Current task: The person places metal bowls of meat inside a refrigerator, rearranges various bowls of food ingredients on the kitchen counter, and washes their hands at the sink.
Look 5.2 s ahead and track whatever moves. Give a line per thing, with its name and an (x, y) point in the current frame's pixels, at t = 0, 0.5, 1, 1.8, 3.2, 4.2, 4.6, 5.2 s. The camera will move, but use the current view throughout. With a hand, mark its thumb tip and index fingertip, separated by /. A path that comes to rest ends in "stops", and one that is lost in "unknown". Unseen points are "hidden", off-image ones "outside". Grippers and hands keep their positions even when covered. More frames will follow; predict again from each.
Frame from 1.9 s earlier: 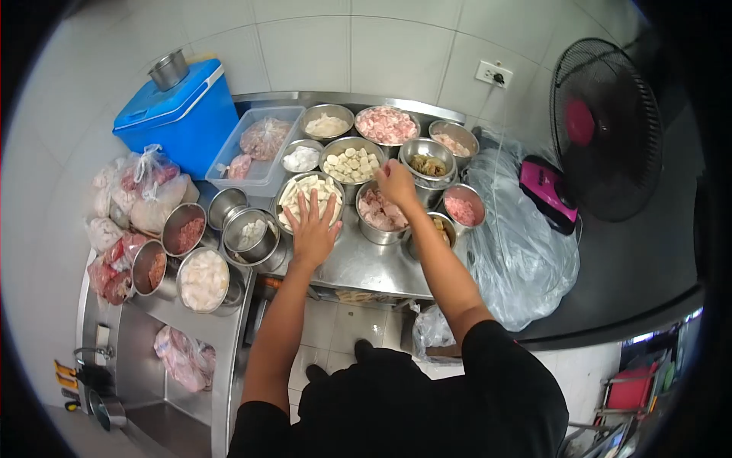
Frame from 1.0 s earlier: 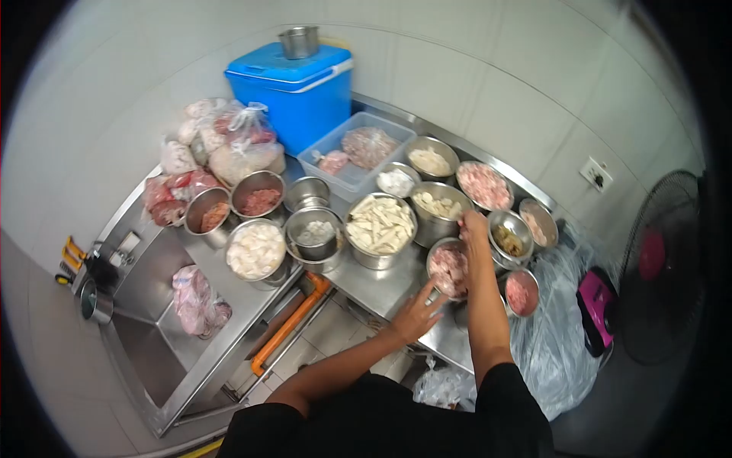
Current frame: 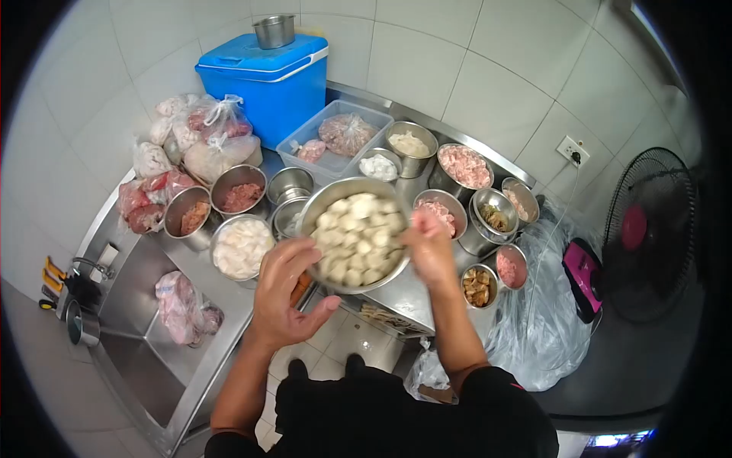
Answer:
metal bowl of round white slices: (356, 236) (155, 299) (129, 318) (158, 308) (416, 276) hidden hidden hidden
left hand: (333, 294)/(313, 252) (173, 310)/(142, 280) (148, 324)/(137, 312) (106, 332)/(106, 326) (138, 309)/(136, 304) (519, 378)/(526, 358) unknown
right hand: (401, 234)/(414, 232) (127, 293)/(129, 285) (103, 334)/(99, 329) (160, 302)/(156, 291) (426, 299)/(428, 308) outside unknown

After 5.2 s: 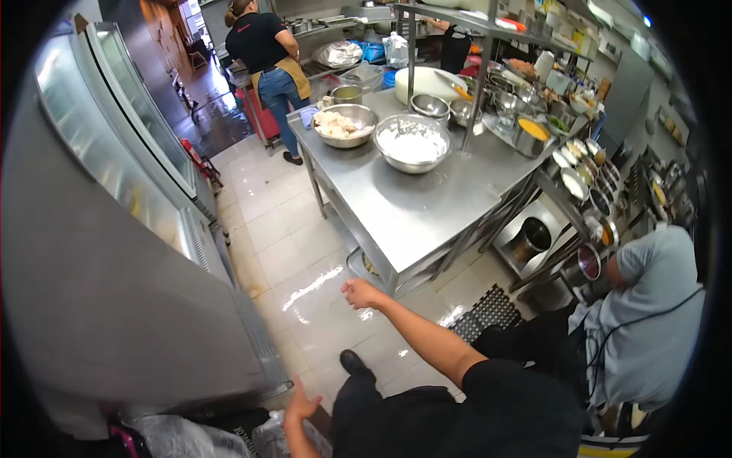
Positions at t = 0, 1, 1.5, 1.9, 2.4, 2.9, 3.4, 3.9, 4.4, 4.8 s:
beige cloth: hidden (321, 100) (306, 79) (234, 85) (223, 215) (271, 399) outside outside outside outside
left hand: (323, 397)/(293, 376) (243, 277)/(229, 280) (243, 224)/(240, 221) (226, 139)/(237, 137) (221, 211)/(223, 209) (277, 404)/(261, 403) outside outside outside outside
right hand: (348, 295)/(344, 293) (317, 100)/(319, 101) (307, 61)/(314, 63) (244, 66)/(244, 72) (251, 183)/(252, 188) (247, 393)/(252, 399) outside unknown

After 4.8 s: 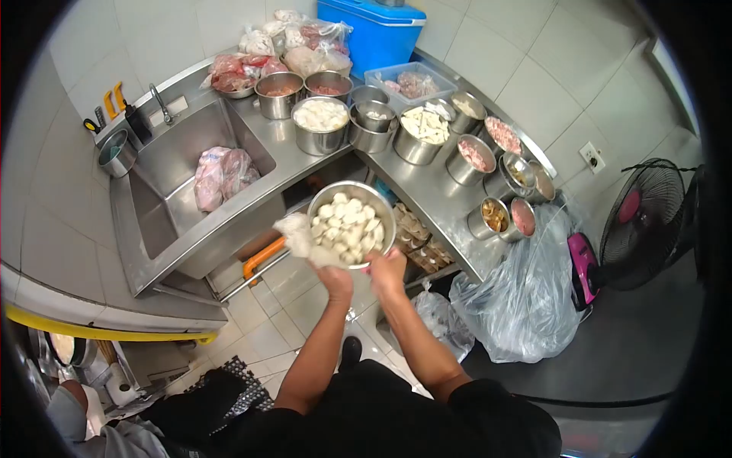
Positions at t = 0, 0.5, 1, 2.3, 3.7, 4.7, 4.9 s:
metal bowl of round white slices: (349, 226) (323, 260) (378, 263) (473, 166) (473, 166) hidden hidden
beige cloth: (302, 238) (311, 261) (320, 283) (423, 237) (435, 206) hidden hidden
left hand: (327, 252)/(312, 237) (286, 239)/(318, 232) (328, 255)/(345, 258) (428, 231)/(432, 232) (407, 201)/(401, 189) (189, 150)/(206, 161) (176, 142)/(194, 150)
right hand: (372, 251)/(377, 244) (367, 266)/(366, 253) (410, 277)/(414, 274) (489, 239)/(497, 241) (452, 199)/(456, 189) (189, 111)/(188, 127) (174, 100)/(170, 110)

